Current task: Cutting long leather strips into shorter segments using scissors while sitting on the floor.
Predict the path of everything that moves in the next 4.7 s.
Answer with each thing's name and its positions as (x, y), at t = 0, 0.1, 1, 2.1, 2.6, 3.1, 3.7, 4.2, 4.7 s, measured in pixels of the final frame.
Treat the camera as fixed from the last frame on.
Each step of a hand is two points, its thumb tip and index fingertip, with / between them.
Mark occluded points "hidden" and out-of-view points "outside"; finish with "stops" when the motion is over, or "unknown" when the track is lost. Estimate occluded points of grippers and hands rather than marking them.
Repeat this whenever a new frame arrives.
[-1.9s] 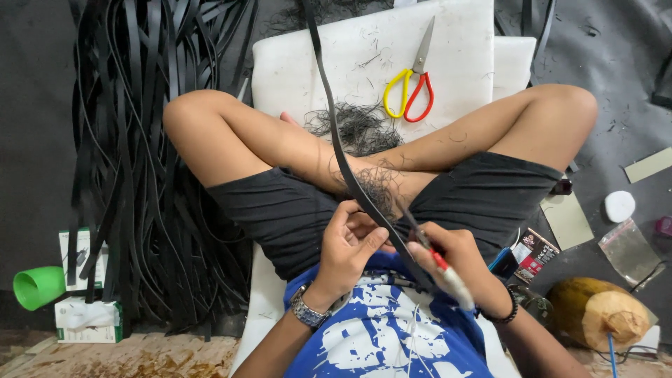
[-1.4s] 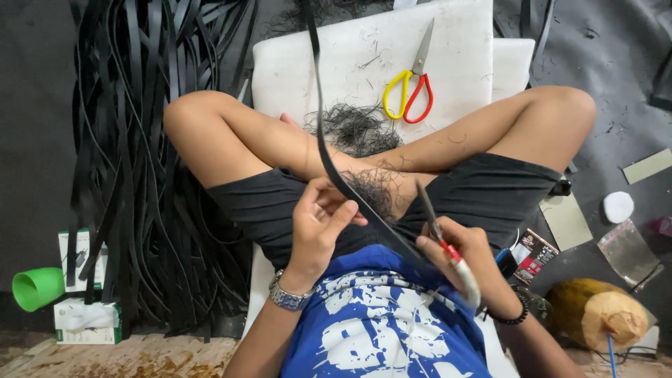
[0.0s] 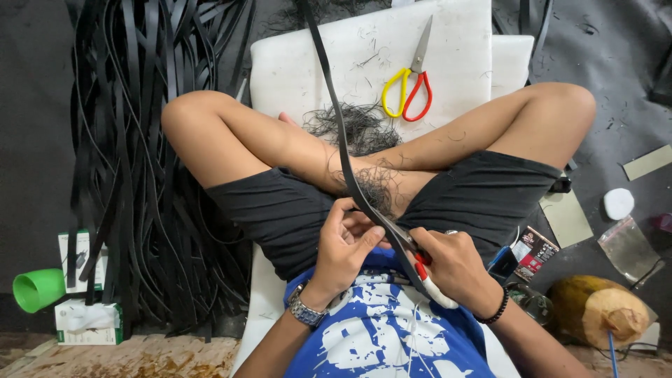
scissors with red and white handles: (416, 256) (417, 255) (423, 263) (412, 256) (420, 255) (439, 260) (415, 257) (413, 254) (429, 253)
left hand: (380, 229)/(367, 204) (380, 229)/(367, 203) (356, 213)/(346, 191) (379, 228)/(368, 209) (380, 229)/(371, 210) (354, 207)/(354, 190) (374, 226)/(368, 204) (381, 226)/(372, 211) (388, 228)/(379, 210)
right hand: (404, 252)/(412, 251) (405, 250)/(411, 249) (404, 267)/(411, 255) (400, 254)/(409, 251) (406, 249)/(411, 245) (413, 261)/(418, 271) (400, 254)/(411, 251) (405, 252)/(414, 251) (408, 245)/(415, 258)

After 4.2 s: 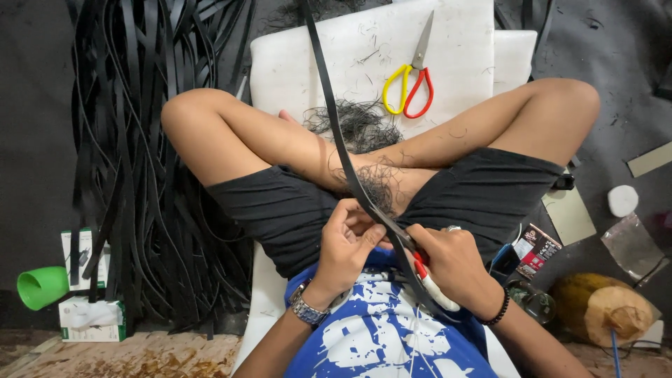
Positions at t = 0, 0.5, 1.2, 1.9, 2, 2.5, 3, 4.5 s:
scissors with red and white handles: (415, 253) (431, 252) (422, 258) (416, 253) (416, 253) (427, 249) (439, 251) (417, 252)
left hand: (382, 225)/(374, 210) (389, 228)/(380, 209) (378, 218)/(360, 194) (388, 230)/(370, 203) (387, 229)/(370, 203) (384, 229)/(369, 204) (344, 200)/(337, 178) (379, 223)/(366, 202)

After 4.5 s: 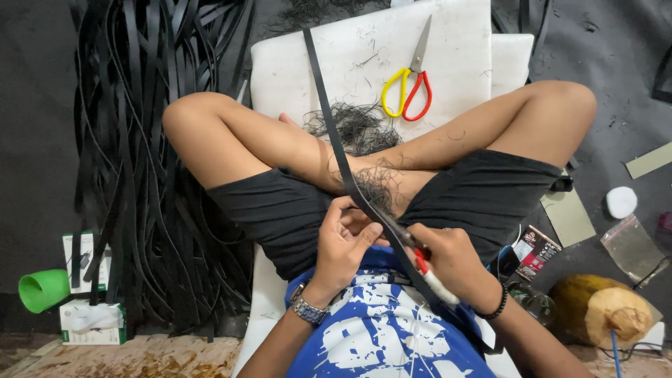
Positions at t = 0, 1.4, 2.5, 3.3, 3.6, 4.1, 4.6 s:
scissors with red and white handles: (416, 252) (434, 263) (412, 254) (411, 255) (427, 248) (429, 250) (410, 252)
long black leather strip: (362, 204) (380, 212) (362, 206) (362, 207) (372, 212) (362, 212) (369, 212)
left hand: (378, 224)/(365, 203) (368, 203)/(375, 208) (368, 214)/(368, 210) (376, 224)/(357, 189) (379, 225)/(362, 188) (344, 196)/(327, 171) (364, 211)/(344, 185)
right hand: (404, 248)/(411, 248) (408, 261)/(412, 266) (402, 255)/(408, 251) (400, 253)/(407, 251) (403, 243)/(405, 253) (414, 246)/(416, 236) (398, 247)/(406, 247)

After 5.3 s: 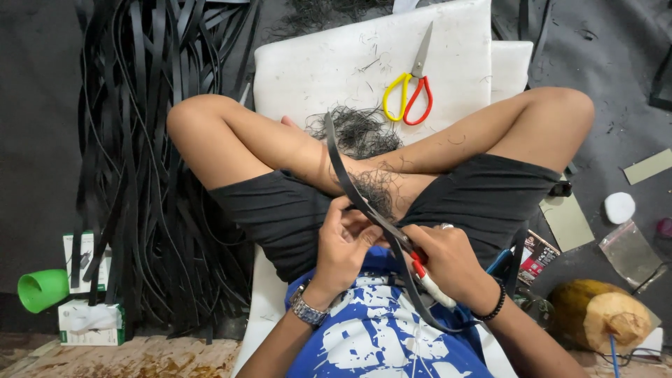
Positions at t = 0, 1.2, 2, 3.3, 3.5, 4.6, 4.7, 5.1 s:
scissors with red and white handles: (413, 254) (427, 247) (415, 262) (422, 251) (421, 260) (411, 252) stops
long black leather strip: (373, 217) (383, 223) (375, 225) (388, 226) (378, 229) (397, 248) (398, 250) (402, 255)
left hand: (379, 226)/(362, 197) (384, 229)/(368, 197) (363, 215)/(343, 188) (389, 230)/(371, 196) (356, 204)/(343, 177) (377, 222)/(361, 195) (376, 223)/(361, 195) (387, 230)/(371, 199)
right hand: (399, 252)/(409, 248) (407, 238)/(409, 247) (398, 259)/(404, 247) (398, 248)/(404, 253) (401, 257)/(406, 257) (400, 250)/(406, 242) (400, 252)/(406, 245) (402, 244)/(405, 238)

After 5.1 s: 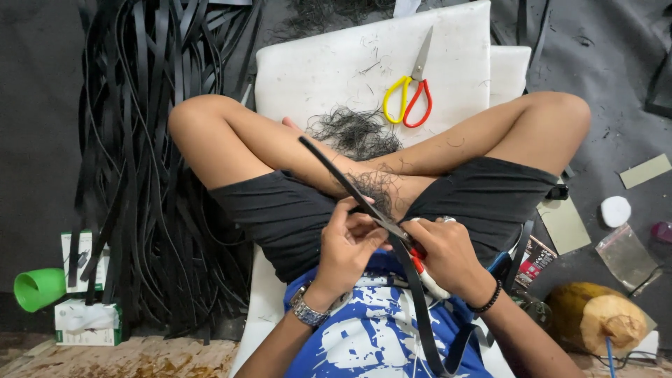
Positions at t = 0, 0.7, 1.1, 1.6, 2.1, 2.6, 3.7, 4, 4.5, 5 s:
scissors with red and white handles: (412, 250) (419, 248) (437, 245) (410, 250) (410, 247) (410, 248) (417, 247) (414, 249) (406, 247) (406, 246)
long black leather strip: (402, 255) (418, 281) (420, 258) (408, 272) (411, 278) (411, 281) (408, 288) stops
left hand: (387, 231)/(371, 200) (382, 222)/(367, 198) (341, 199)/(334, 184) (361, 208)/(352, 191) (381, 224)/(368, 190) (390, 233)/(379, 193) (355, 205)/(339, 175) (350, 202)/(337, 186) (367, 215)/(356, 204) (367, 216)/(356, 205)
right hand: (401, 245)/(405, 238) (399, 248)/(403, 247) (416, 236)/(417, 231) (395, 252)/(405, 244) (396, 244)/(411, 244) (394, 243)/(409, 243) (390, 246)/(405, 255) (398, 248)/(403, 238) (394, 248)/(405, 242) (396, 242)/(407, 241)

